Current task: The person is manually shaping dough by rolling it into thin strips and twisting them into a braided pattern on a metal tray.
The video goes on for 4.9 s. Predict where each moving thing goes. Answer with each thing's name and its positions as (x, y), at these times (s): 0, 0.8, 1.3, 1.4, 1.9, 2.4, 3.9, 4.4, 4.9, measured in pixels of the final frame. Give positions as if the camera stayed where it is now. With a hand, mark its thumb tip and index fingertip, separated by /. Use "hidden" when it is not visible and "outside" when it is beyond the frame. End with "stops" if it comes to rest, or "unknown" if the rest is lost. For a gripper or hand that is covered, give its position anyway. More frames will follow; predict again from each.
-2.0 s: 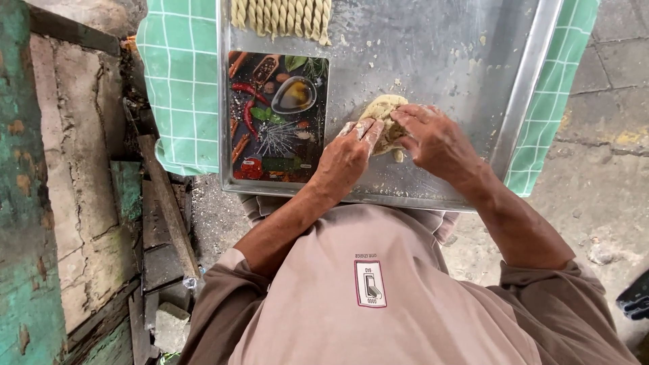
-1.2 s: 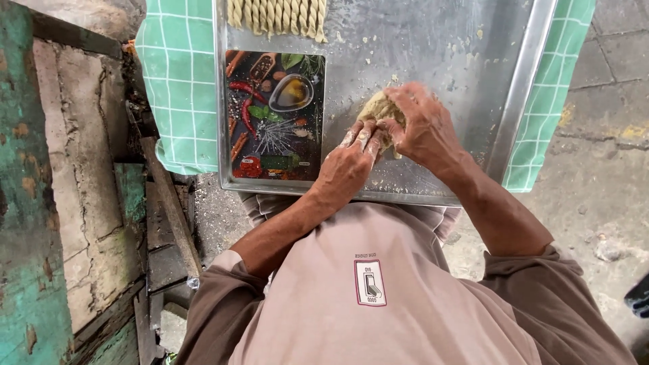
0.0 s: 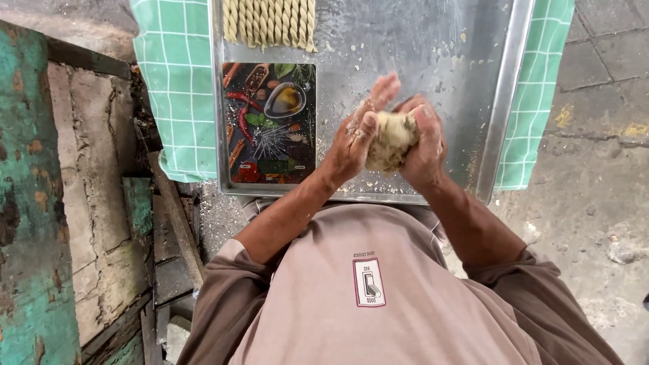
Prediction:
large lump of dough: (390, 140) (392, 107) (359, 105) (351, 105) (361, 119) (383, 124) (411, 125) (389, 116) (388, 134)
tiny dough scrap: (389, 154) (389, 154) (393, 150) (394, 149) (399, 144) hidden hidden hidden hidden
left hand: (375, 116)/(394, 81) (384, 83)/(380, 92) (315, 81)/(344, 78) (308, 83)/(333, 79) (319, 89)/(346, 92) (360, 103)/(376, 98) (411, 116)/(410, 107) (391, 105)/(396, 104) (381, 109)/(382, 86)
right hand: (423, 108)/(396, 116) (429, 90)/(400, 103) (389, 144)/(391, 136) (386, 157)/(386, 146) (396, 139)/(393, 138) (389, 132)/(391, 111) (456, 85)/(423, 63) (431, 110)/(411, 76) (396, 124)/(388, 96)

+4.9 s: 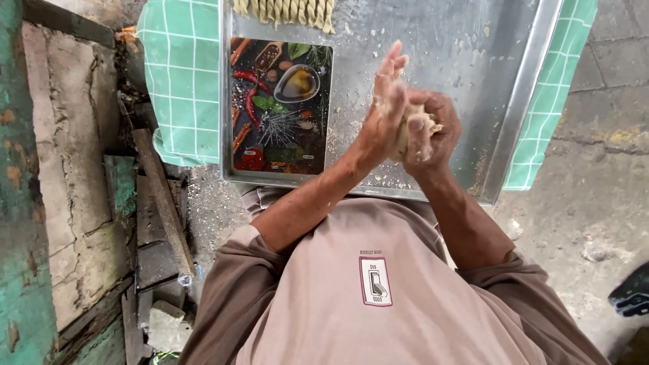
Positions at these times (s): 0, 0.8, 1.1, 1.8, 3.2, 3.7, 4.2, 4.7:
large lump of dough: (415, 132) (418, 127) (409, 132) (399, 118) (430, 130) (434, 123) (447, 127) (450, 127)
left hand: (414, 106)/(415, 81) (413, 117)/(412, 108) (402, 106)/(414, 88) (412, 128)/(403, 102) (438, 115)/(428, 110) (409, 126)/(405, 71) (406, 158)/(388, 133) (370, 187)/(386, 139)
right hand: (423, 123)/(415, 92) (459, 119)/(426, 117) (446, 106)/(433, 75) (437, 99)/(447, 70) (470, 90)/(436, 57) (462, 99)/(433, 111) (493, 98)/(455, 110) (496, 99)/(460, 108)

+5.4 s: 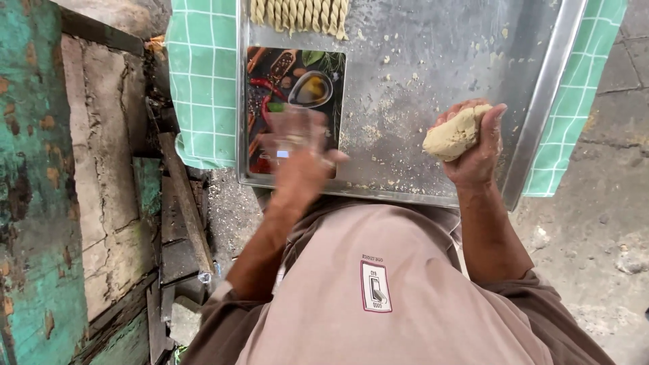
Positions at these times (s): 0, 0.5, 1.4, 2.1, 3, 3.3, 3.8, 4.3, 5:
large lump of dough: (455, 134) (453, 134) (427, 138) (407, 126) (412, 140) (434, 142) (440, 140) (438, 133) (432, 116)
left hand: (342, 151)/(310, 109) (349, 109)/(332, 67) (432, 143)/(430, 121) (389, 83)/(401, 85) (405, 103)/(421, 82) (416, 112)/(410, 69) (452, 140)/(445, 130) (439, 130)/(444, 85) (421, 111)/(418, 72)
right hand: (505, 108)/(465, 113) (506, 114)/(463, 115) (455, 110)/(417, 105) (403, 159)/(436, 107) (431, 138)/(435, 107) (447, 127)/(441, 138) (490, 102)/(470, 78) (472, 106)/(436, 120) (438, 130)/(442, 105)

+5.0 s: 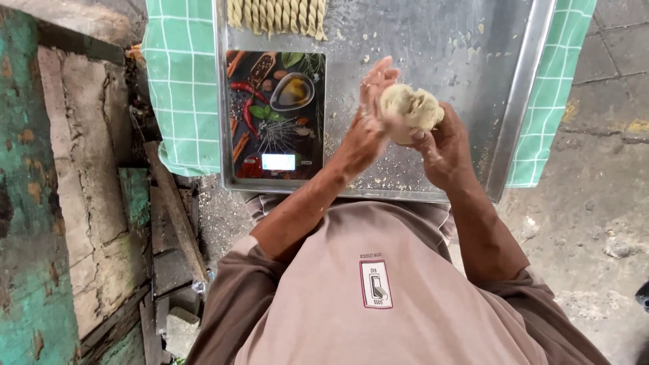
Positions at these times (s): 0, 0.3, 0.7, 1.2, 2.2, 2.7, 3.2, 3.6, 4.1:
large lump of dough: (410, 112) (398, 115) (407, 108) (405, 106) (383, 117) (381, 115) (375, 120) stops
small portion of dough: hidden hidden hidden hidden hidden (414, 129) (413, 122) (290, 92) (274, 111)
left hand: (396, 107)/(393, 69) (405, 136)/(382, 66) (391, 93)/(387, 59) (394, 93)/(394, 76) (393, 121)/(395, 105) (386, 131)/(397, 122) (411, 133)/(414, 113) (292, 96)/(284, 90) (242, 97)/(241, 78)
right hand: (417, 126)/(419, 100) (409, 124)/(403, 110) (414, 126)/(412, 89) (406, 128)/(426, 94) (401, 131)/(408, 109) (406, 130)/(408, 127) (420, 123)/(425, 111) (416, 109)/(412, 112) (419, 109)/(414, 111)

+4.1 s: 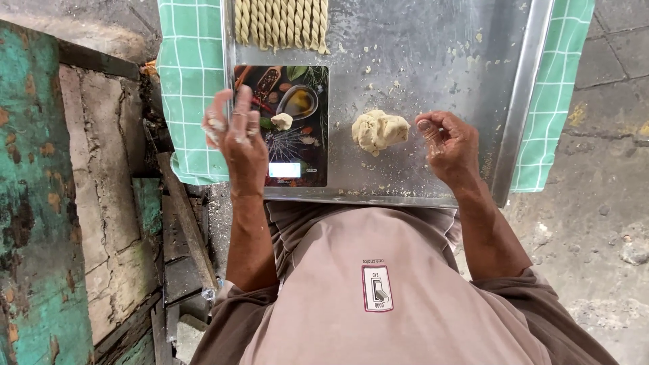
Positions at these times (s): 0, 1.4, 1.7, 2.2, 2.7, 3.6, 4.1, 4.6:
small portion of dough: (282, 122) (282, 122) (285, 122) (400, 155) (399, 146) (411, 153) (395, 147) (395, 148)
left hand: (253, 110)/(252, 91) (253, 109)/(249, 93) (286, 119)/(284, 116) (398, 161)/(397, 145) (400, 149)/(396, 137) (409, 152)/(407, 156) (390, 149)/(398, 140) (395, 158)/(391, 139)
right hand: (423, 119)/(418, 122) (422, 116)/(418, 119) (421, 121)/(417, 121) (398, 158)/(406, 149) (401, 152)/(403, 141) (412, 161)/(409, 149) (406, 148)/(406, 142) (396, 156)/(399, 139)

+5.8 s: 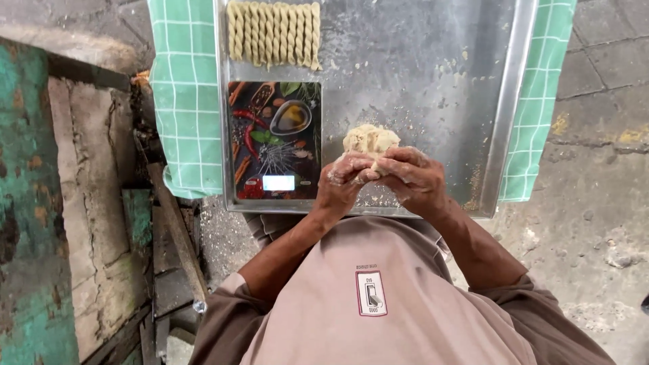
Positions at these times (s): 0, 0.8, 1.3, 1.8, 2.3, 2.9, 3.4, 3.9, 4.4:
small portion of dough: (377, 165) (386, 162) (403, 162) (401, 159) (402, 157) (392, 156) (387, 156) (393, 147) (389, 149)
left hand: (378, 170)/(376, 164) (385, 163)/(387, 168) (387, 168)/(386, 173) (396, 164)/(390, 161) (392, 153)/(396, 151) (388, 151)/(390, 152) (383, 146)/(383, 151) (388, 151)/(392, 145) (389, 156)/(389, 144)
right hand: (376, 178)/(379, 161) (388, 173)/(393, 156) (410, 160)/(403, 161) (399, 163)/(395, 166) (397, 158)/(401, 151) (388, 159)/(397, 146) (382, 161)/(390, 156) (408, 148)/(406, 137) (395, 147)/(394, 139)

